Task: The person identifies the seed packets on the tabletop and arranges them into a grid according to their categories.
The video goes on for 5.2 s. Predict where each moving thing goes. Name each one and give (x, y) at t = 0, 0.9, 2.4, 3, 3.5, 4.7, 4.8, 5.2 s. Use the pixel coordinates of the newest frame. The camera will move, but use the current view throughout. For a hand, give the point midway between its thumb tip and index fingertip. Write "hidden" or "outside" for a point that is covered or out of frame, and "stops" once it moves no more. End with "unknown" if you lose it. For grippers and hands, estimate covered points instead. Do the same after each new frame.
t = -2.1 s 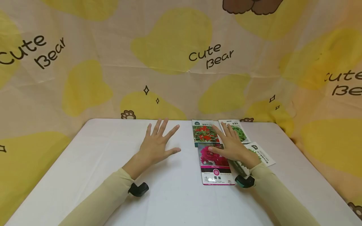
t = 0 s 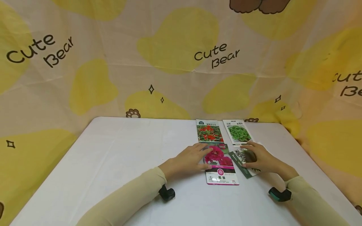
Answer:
pink flower seed packet: (219, 163) (219, 164) hidden (205, 169) (198, 170) (183, 172) (182, 172) (176, 174)
left hand: (210, 158) (215, 166) unknown

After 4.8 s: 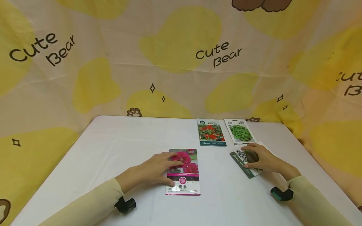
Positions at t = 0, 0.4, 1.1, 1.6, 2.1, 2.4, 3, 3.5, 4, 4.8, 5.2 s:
pink flower seed packet: (183, 171) (177, 173) (168, 174) stops
left hand: (178, 175) (172, 177) (162, 177) (161, 177) unknown
right hand: (240, 158) (240, 158) (240, 158) (240, 158) (241, 157) (245, 157) (248, 159) (248, 159) (248, 160) (247, 162) (246, 163)

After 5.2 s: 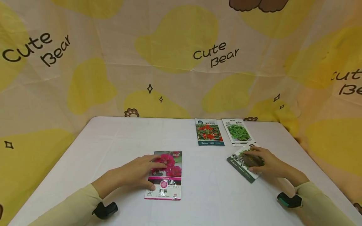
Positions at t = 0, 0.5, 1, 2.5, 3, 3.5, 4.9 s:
sunflower seed packet: (249, 162) (248, 163) (245, 165) (235, 167) (233, 169) (229, 171) (219, 173)
right hand: (244, 162) (242, 163) (240, 165) (229, 169) (226, 172) (224, 175) (214, 179)

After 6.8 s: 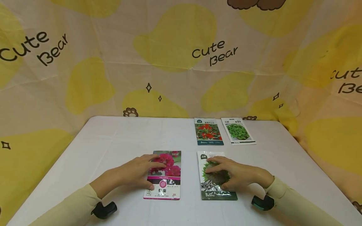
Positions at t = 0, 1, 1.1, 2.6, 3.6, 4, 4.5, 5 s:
right hand: (210, 182) (210, 170) (210, 167) (215, 134) (212, 132) (211, 131) stops

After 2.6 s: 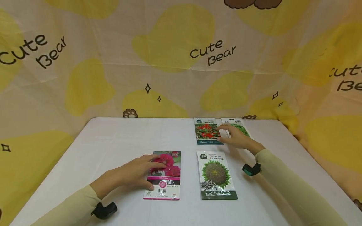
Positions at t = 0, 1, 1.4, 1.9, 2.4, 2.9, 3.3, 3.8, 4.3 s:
right hand: (215, 134) (212, 131) (210, 131) (209, 131) (208, 132) (208, 134) (208, 134) (206, 134) (203, 135)

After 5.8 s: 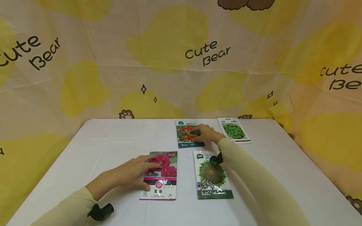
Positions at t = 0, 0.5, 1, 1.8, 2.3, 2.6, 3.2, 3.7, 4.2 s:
red chili pepper seed packet: (189, 133) (185, 134) (182, 134) (175, 135) (171, 134) (170, 134) (166, 134) stops
right hand: (189, 136) (185, 136) (181, 137) (175, 137) (171, 138) (169, 138) (166, 138) stops

